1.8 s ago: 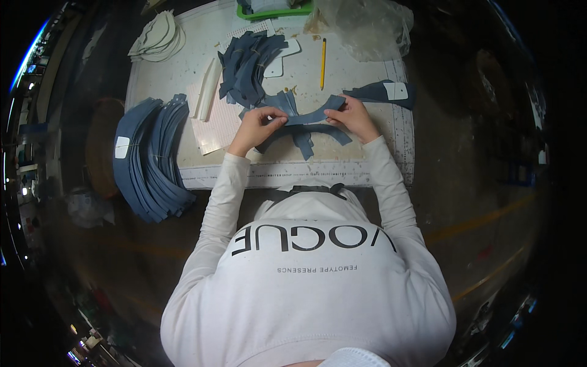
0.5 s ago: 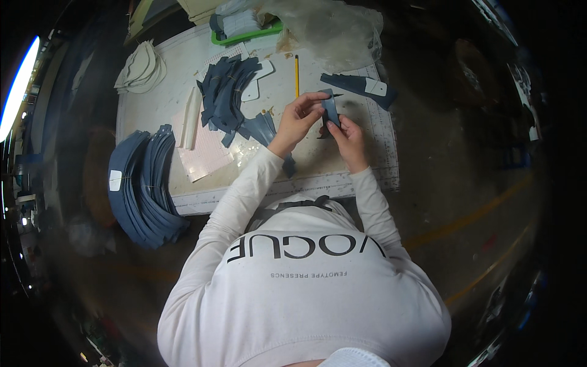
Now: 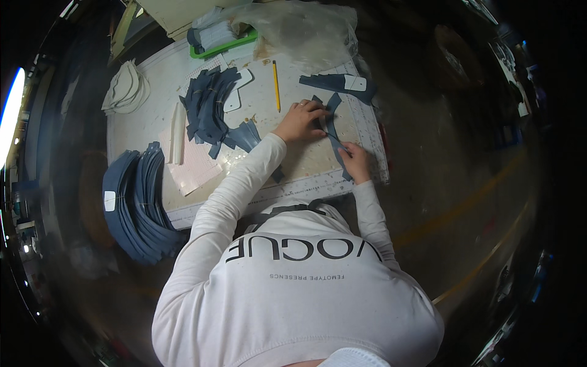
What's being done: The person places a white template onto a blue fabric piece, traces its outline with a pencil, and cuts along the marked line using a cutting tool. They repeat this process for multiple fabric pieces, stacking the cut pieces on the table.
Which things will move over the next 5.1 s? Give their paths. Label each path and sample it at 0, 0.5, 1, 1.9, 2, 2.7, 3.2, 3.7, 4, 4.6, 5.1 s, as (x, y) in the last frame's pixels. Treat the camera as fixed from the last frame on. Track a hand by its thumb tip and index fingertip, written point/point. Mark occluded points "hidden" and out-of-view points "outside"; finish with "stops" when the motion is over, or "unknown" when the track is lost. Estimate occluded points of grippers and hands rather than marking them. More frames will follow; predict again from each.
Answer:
yellow pencil: (276, 86) (276, 86) (277, 79) (263, 86) stops
narrow blue fabric strip: hidden hidden hidden (258, 148) (257, 148) (305, 129) (306, 137) stops
wide flared blue fabric piece: (248, 138) (248, 138) (248, 138) (248, 138) (248, 138) (263, 147) (249, 155) (249, 156) (247, 152) (242, 153) (281, 124)
short tapered blue fabric piece: hidden hidden hidden hidden hidden hidden hidden hidden hidden (235, 150) (263, 136)
left hand: (318, 126)/(321, 117) (320, 111)/(322, 104) (296, 94)/(294, 83) (249, 147)/(243, 148) (249, 148)/(243, 150) (260, 139)/(246, 132) (233, 148)/(231, 151) (230, 155)/(229, 158) (234, 156)/(232, 158) (248, 160)/(234, 159) (263, 137)/(258, 139)
right hand: (338, 150)/(340, 144) (350, 156)/(354, 149) (331, 137)/(335, 123) (260, 155)/(266, 145) (261, 159)/(268, 150) (315, 142)/(321, 128) (270, 121)/(268, 105) (249, 147)/(253, 138) (255, 145)/(254, 131) (251, 154)/(255, 133) (298, 115)/(298, 103)

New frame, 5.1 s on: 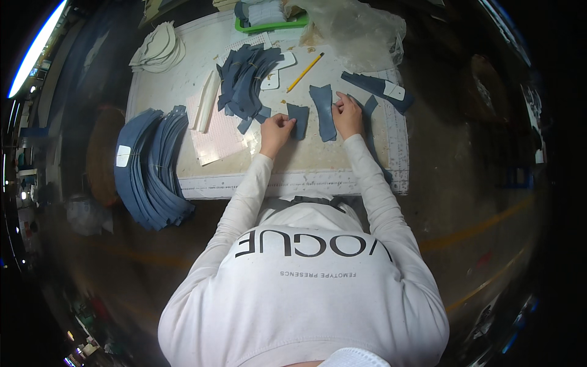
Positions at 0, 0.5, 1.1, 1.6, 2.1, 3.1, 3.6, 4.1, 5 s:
short tapered blue fabric piece: (298, 121) (297, 107) stops
curved blue fabric strip: hidden hidden (252, 69) (266, 126) (271, 150) (297, 128) (306, 149) stops
curved blue fabric strip: hidden hidden hidden hidden (261, 138) (263, 149) (263, 155) (310, 127) (295, 124)
left hand: (293, 122)/(287, 123) (251, 80)/(247, 81) (249, 62)/(252, 64) (268, 130)/(268, 122) (235, 133)/(235, 129) (280, 157)/(284, 151) (266, 153)/(262, 149) (301, 138)/(303, 140) (290, 116)/(289, 113)
right hand: (333, 109)/(335, 97) (341, 122)/(346, 105) (313, 113)/(313, 102) (283, 97)/(288, 94) (289, 109)/(290, 107) (317, 123)/(315, 121) (338, 154)/(342, 140) (334, 124)/(333, 111) (291, 137)/(290, 116)

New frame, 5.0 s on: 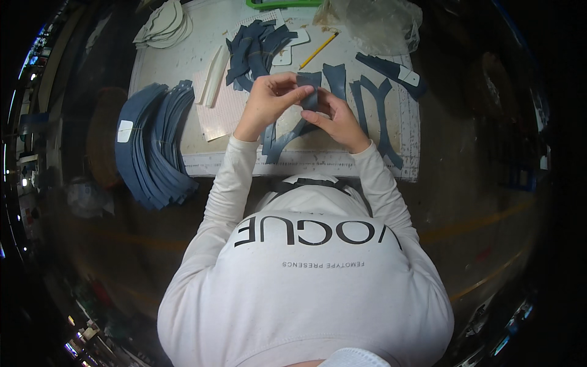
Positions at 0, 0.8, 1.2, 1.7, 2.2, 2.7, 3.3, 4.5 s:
curved blue fabric strip: (295, 134) (293, 136) (295, 133) (380, 112) (381, 109) (383, 122) stops
curved blue fabric strip: (310, 99) (289, 138) (288, 134) (381, 102) (381, 97) (381, 113) stops
narrow blue fabric strip: (268, 139) (268, 139) (268, 139) (268, 139) (268, 139) (267, 126) (332, 93) (362, 93)
left hand: (305, 91)/(304, 88) (267, 130)/(264, 129) (309, 136)/(313, 134) (373, 87)/(370, 85) (366, 75)/(361, 63) (265, 104)/(259, 99) (322, 91)/(319, 91) (263, 102)/(256, 103)
right hand: (305, 113)/(303, 91) (314, 129)/(311, 124) (312, 137)/(313, 130) (382, 135)/(384, 124) (377, 132)/(384, 119) (338, 112)/(338, 101) (322, 110)/(323, 107) (310, 114)/(311, 104)

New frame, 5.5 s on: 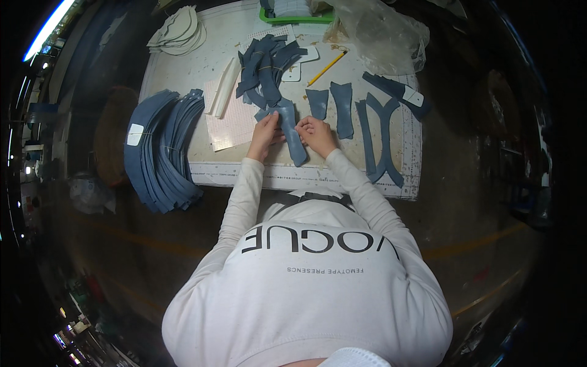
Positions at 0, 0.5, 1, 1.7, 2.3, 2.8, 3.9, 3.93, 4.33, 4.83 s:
wide flared blue fabric piece: (292, 133) (327, 107) (341, 110) stops
short tapered blue fabric piece: hidden (278, 126) (295, 119) (317, 105) stops
small bunch of blue fabric pieces: hidden hidden hidden (266, 65) (272, 60) (286, 76) (250, 110) (257, 115) (283, 126) (283, 126)
left hand: (276, 113)/(281, 119) (270, 118)/(265, 115) (291, 116)/(287, 114) (295, 79)/(286, 70) (287, 76)/(273, 63) (288, 58)/(296, 68) (237, 78)/(252, 76) (244, 84)/(261, 80) (260, 113)/(257, 113) (264, 124)/(254, 126)
right hand: (296, 129)/(298, 128) (333, 108)/(336, 104) (326, 111)/(329, 106) (324, 105)/(324, 92) (322, 110)/(320, 102) (297, 96)/(296, 80) (311, 92)/(315, 80) (313, 88)/(317, 75) (300, 139)/(297, 129) (307, 151)/(302, 133)

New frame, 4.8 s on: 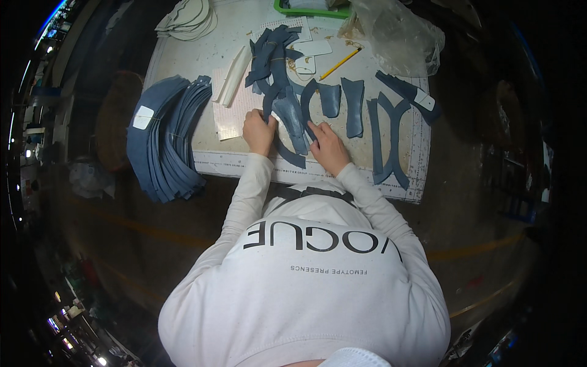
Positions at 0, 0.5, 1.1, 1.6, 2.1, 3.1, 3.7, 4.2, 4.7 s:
banded bundle of large curved blue pieces: (183, 130) (183, 130) (183, 130) (183, 130) (224, 114) (194, 146) (227, 128) (234, 138) (233, 146)
curved blue fabric strip: (273, 136) (288, 119) (312, 115) (295, 133) (246, 153) stops
left hand: (272, 116)/(262, 117) (281, 110)/(282, 101) (273, 116)/(266, 97) (276, 96)/(268, 82) (227, 112)/(217, 114) (175, 144)/(201, 127) (214, 148)/(218, 120) (237, 157)/(232, 149) (230, 151)/(227, 146)
right hand: (315, 146)/(310, 127) (331, 121)/(327, 113) (314, 121)/(306, 107) (303, 143)/(306, 146) (309, 129)/(310, 127) (219, 113)/(166, 96) (244, 117)/(221, 104) (228, 122)/(215, 110) (234, 125)/(235, 120)

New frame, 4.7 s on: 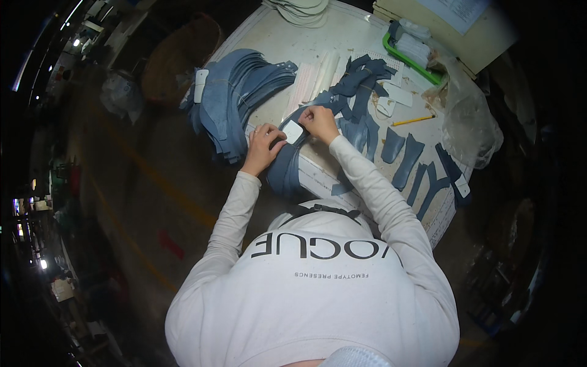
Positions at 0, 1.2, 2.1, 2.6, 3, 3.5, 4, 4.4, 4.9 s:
banded bundle of large curved blue pieces: (290, 139) (285, 149) (223, 81) (228, 84) stops
small bunch of blue fabric pieces: (358, 136) (358, 136) (358, 136) (358, 136) (358, 136) (358, 136) (358, 136) (358, 136) (378, 151)
curved blue fabric strip: (348, 164) (348, 164) (348, 164) (348, 164) (348, 164) (348, 164) (348, 164) (348, 164) (397, 183)
curved blue fabric strip: hidden hidden (303, 149) (303, 149) (320, 156) (367, 156) (424, 170) (380, 157) (370, 161)
left hand: (285, 143)/(285, 137) (286, 178)/(274, 165) (186, 90)/(195, 89) (195, 111)/(197, 108) (308, 157)/(306, 148) (328, 126)/(343, 117) (403, 164)/(403, 159) (386, 124)/(385, 121) (362, 149)/(358, 146)
right hand: (299, 121)/(301, 118) (311, 136)/(303, 113) (251, 94)/(253, 84) (343, 125)/(341, 120) (326, 167)/(333, 162) (369, 192)/(371, 189) (407, 167)/(405, 162) (372, 177)/(374, 173) (358, 176)/(367, 174)

